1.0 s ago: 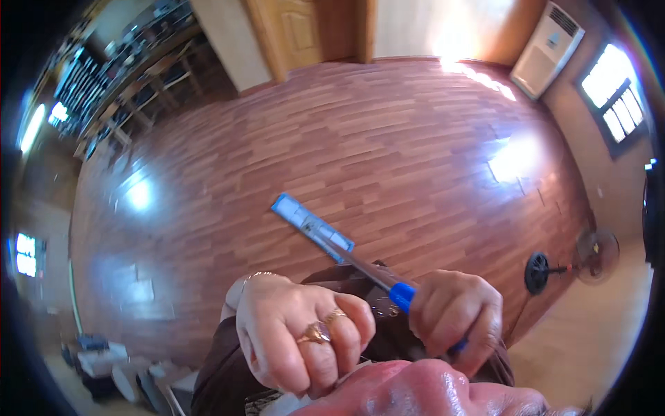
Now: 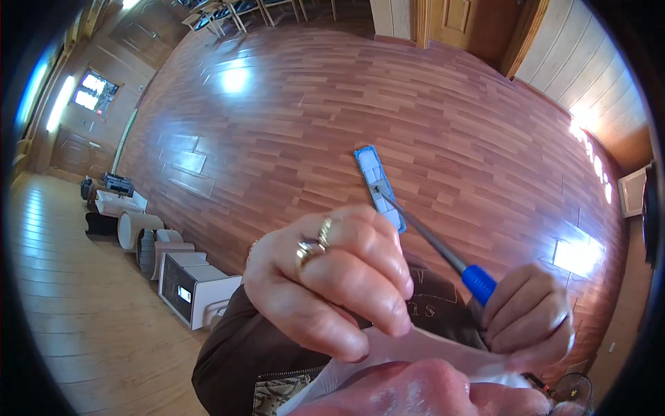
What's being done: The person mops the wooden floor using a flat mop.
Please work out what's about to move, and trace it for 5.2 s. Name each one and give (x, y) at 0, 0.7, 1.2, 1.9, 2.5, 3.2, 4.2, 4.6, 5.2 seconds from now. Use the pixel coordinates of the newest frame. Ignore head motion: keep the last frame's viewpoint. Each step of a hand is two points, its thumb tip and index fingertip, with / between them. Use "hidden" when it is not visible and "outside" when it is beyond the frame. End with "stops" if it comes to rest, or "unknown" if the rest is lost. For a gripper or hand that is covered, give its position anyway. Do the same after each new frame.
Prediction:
blue flat mop with metal handle: (380, 190) (406, 158) (359, 154) (374, 159) (419, 204) (502, 360) (406, 413) (472, 402) (509, 335)
left hand: (361, 352)/(364, 347) (399, 312)/(436, 296) (357, 304)/(377, 294) (331, 245)/(334, 121) (253, 284)/(255, 268) (433, 357)/(448, 346) (475, 398)/(483, 390) (442, 402)/(453, 397) outside/(440, 414)
right hand: (517, 372)/(510, 368) (518, 338)/(540, 314) (512, 352)/(527, 332) (345, 176)/(356, 160) (344, 204)/(346, 199) (469, 291)/(470, 294) (432, 344)/(422, 347) (470, 342)/(464, 348) (465, 289)/(468, 291)

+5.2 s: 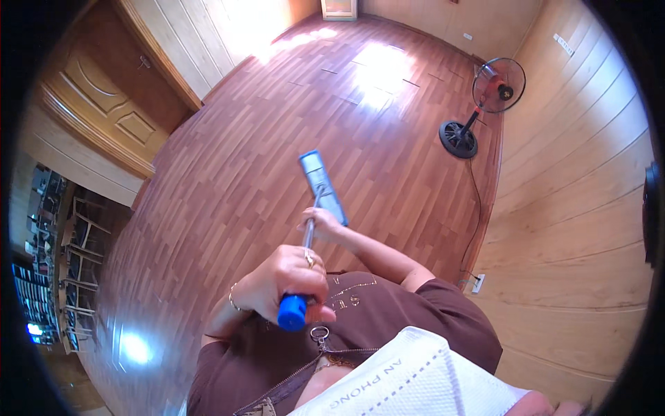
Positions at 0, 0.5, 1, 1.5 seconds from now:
blue flat mop with metal handle: (321, 191) (285, 219) (239, 310) (229, 414)
left hand: (330, 317)/(316, 301) (327, 234)/(319, 230) (325, 289)/(314, 292) (285, 372)/(283, 380)
right hand: (300, 230)/(305, 227) (390, 305)/(366, 246) outside outside

